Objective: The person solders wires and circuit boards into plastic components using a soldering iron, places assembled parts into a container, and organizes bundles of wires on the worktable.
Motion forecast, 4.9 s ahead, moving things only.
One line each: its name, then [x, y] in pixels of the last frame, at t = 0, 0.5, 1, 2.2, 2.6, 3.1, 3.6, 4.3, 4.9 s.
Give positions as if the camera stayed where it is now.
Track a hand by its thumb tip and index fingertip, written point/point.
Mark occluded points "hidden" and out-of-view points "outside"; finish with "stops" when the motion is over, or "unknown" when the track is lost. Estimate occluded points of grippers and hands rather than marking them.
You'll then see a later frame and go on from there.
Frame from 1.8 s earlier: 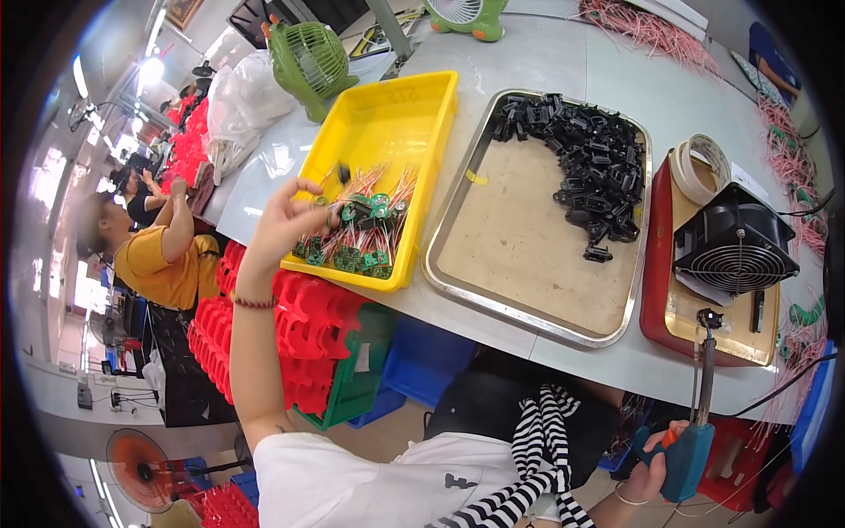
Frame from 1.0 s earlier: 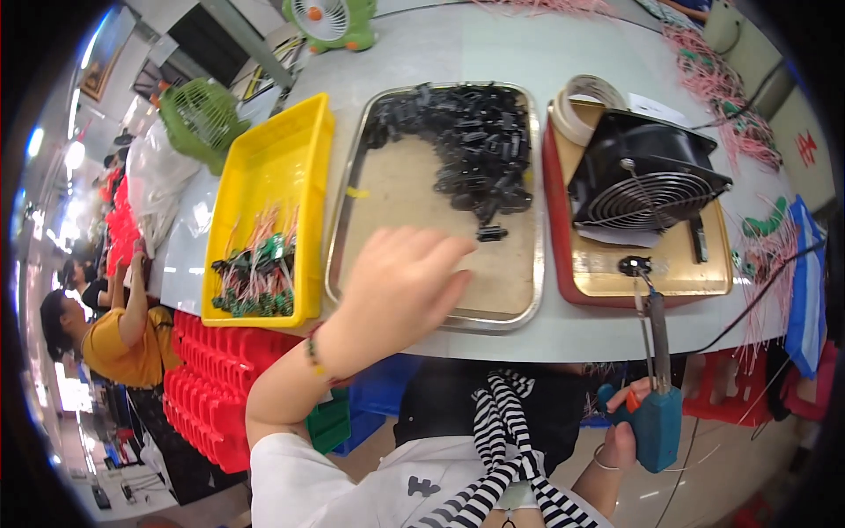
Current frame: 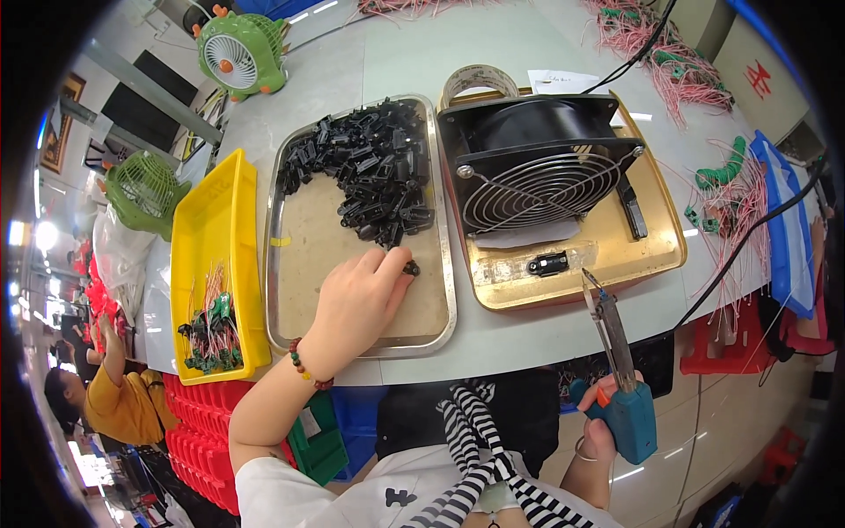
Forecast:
teal soldering gun: [630, 413] [694, 402] [683, 296] [497, 408] [366, 329] [425, 320] [381, 325] [355, 318] [358, 331]
bundle of pink wires with green circuit boards: [729, 191] [729, 191] [729, 191] [729, 191] [729, 191] [708, 207] [735, 198] [745, 195] [724, 191]
left hand: [408, 279]/[408, 265] [399, 359]/[378, 342] [407, 364]/[388, 351] [506, 440]/[503, 354] [355, 362]/[370, 298] [366, 347]/[376, 280] [344, 359]/[358, 299] [317, 335]/[338, 276] [324, 341]/[341, 285]
right hand: [596, 425]/[607, 384] [670, 386]/[692, 369] [689, 323]/[701, 284] [575, 452]/[597, 432] [729, 283]/[748, 254] [710, 153]/[713, 146] [749, 232]/[751, 215] [699, 253]/[704, 253] [723, 240]/[758, 206]

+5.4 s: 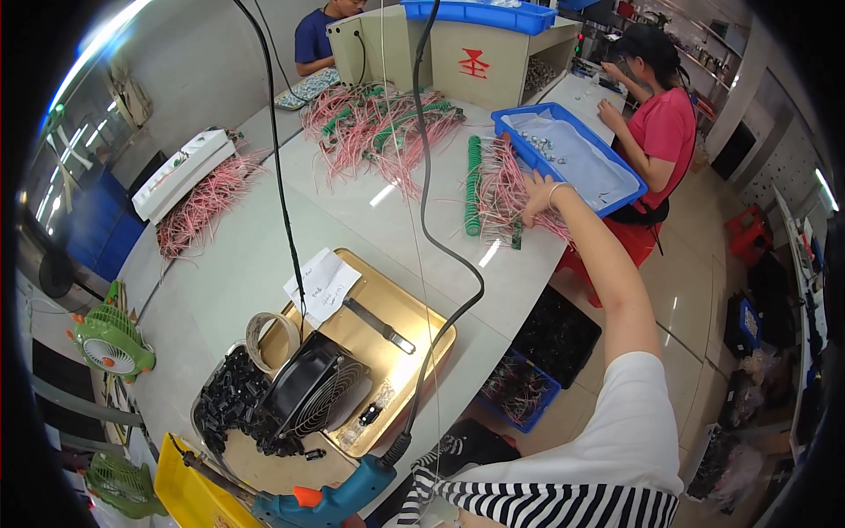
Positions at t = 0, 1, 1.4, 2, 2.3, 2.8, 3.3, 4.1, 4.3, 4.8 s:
teal soldering gun: [323, 506] [329, 506] [333, 504] [344, 515] [343, 514] [342, 511] [347, 509] [353, 505] [351, 502] [343, 504]
bundle of pink wires with green circuit boards: [498, 189] [493, 196] [500, 234] [462, 253] [424, 237] [368, 216] [250, 260] [208, 335] [209, 321] [209, 321]
left hand: [313, 517]/[297, 477] [325, 522]/[308, 479] [333, 524]/[318, 481] outside/[323, 488] outside/[322, 489] outside/[332, 486] unknown
right hand: [532, 227]/[528, 175] [529, 217]/[524, 204] [543, 248]/[529, 235] [508, 234]/[497, 233] [462, 201]/[449, 203] [388, 176]/[376, 179] [252, 227]/[247, 229] [202, 303]/[192, 305] [220, 269]/[185, 273] [307, 213]/[285, 203]

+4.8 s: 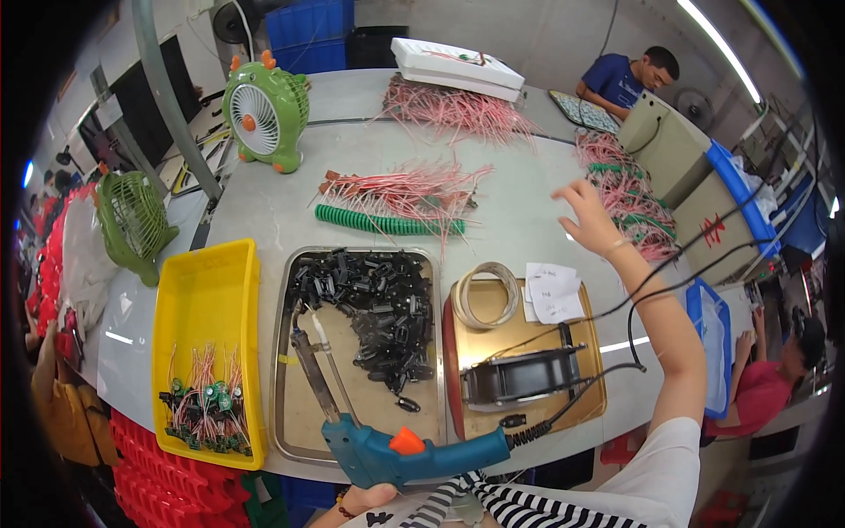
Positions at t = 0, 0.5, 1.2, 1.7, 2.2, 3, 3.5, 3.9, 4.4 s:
teal soldering gun: [388, 459] [474, 482] [635, 408] [613, 389] [619, 385] stops
bundle of pink wires with green circuit boards: [393, 201] [393, 201] [393, 201] [391, 200] [401, 197] [407, 197] [382, 202] [354, 204] [351, 205]
left hand: [389, 489]/[397, 439] [471, 514]/[480, 470] [469, 520]/[481, 507] [320, 239]/[325, 226] [382, 176]/[376, 185] [398, 233]/[409, 212] [382, 234]/[391, 217] [348, 234]/[356, 224] [382, 235]/[380, 232]
right hand: [569, 222]/[564, 199] [639, 507]/[649, 503] [651, 418]/[656, 406] [637, 406]/[636, 385] [578, 457]/[577, 454] [543, 455]/[540, 453] [544, 452]/[540, 451] [542, 450]/[538, 449] [601, 454]/[596, 452]

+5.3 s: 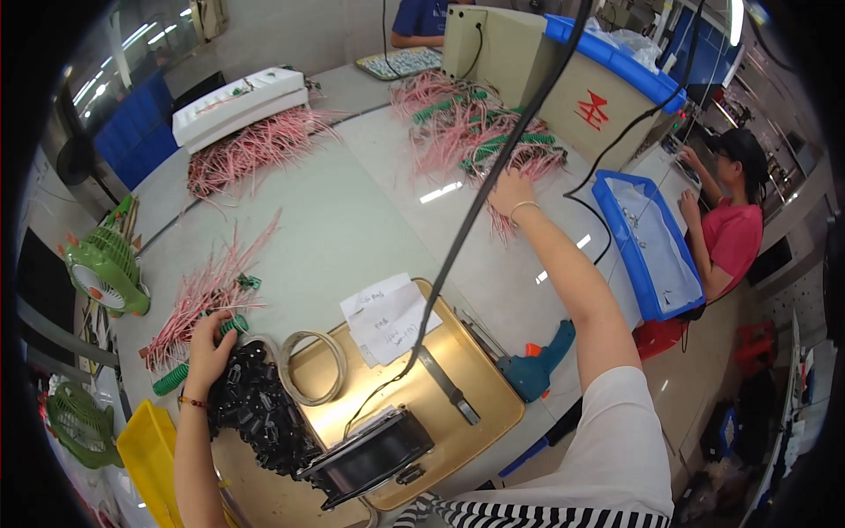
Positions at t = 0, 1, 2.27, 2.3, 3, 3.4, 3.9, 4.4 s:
bundle of pink wires with green circuit boards: [512, 161] [498, 202] [492, 209] [490, 208] [489, 214] [488, 216] [488, 214] [492, 207]
right hand: [480, 185]/[498, 171] [491, 250]/[482, 229] [491, 253]/[492, 227] [490, 249]/[494, 222] [515, 162]/[545, 175] [506, 179]/[532, 174] [481, 260]/[515, 192] [495, 251]/[531, 198]

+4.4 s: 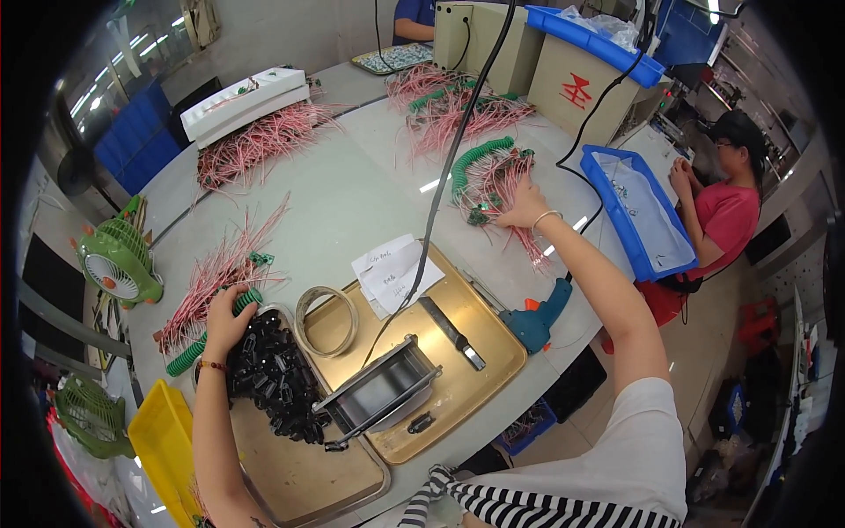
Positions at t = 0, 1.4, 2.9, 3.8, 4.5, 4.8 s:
bundle of pink wires with green circuit boards: [492, 183] [508, 202] [497, 200] [501, 210] stops
right hand: [497, 223]/[529, 174] [542, 228]/[536, 216] [529, 232]/[535, 224] [485, 158]/[487, 154] [484, 131]/[489, 130] [483, 115]/[484, 116]

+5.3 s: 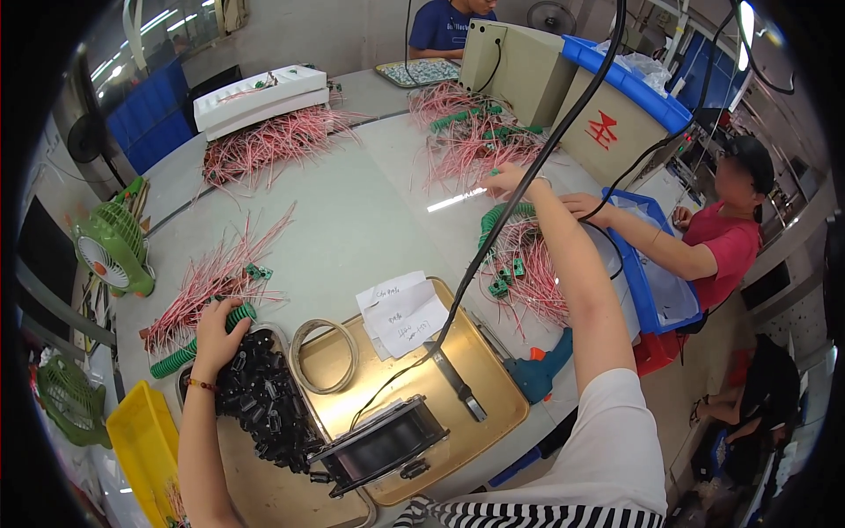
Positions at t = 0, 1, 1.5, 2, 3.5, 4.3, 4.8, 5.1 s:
right hand: [480, 184]/[490, 189] [537, 155]/[533, 155] [552, 165]/[542, 167] [542, 162]/[535, 166] [516, 168]/[519, 169] [529, 248]/[534, 248] [529, 223]/[531, 224] [528, 227]/[517, 216]

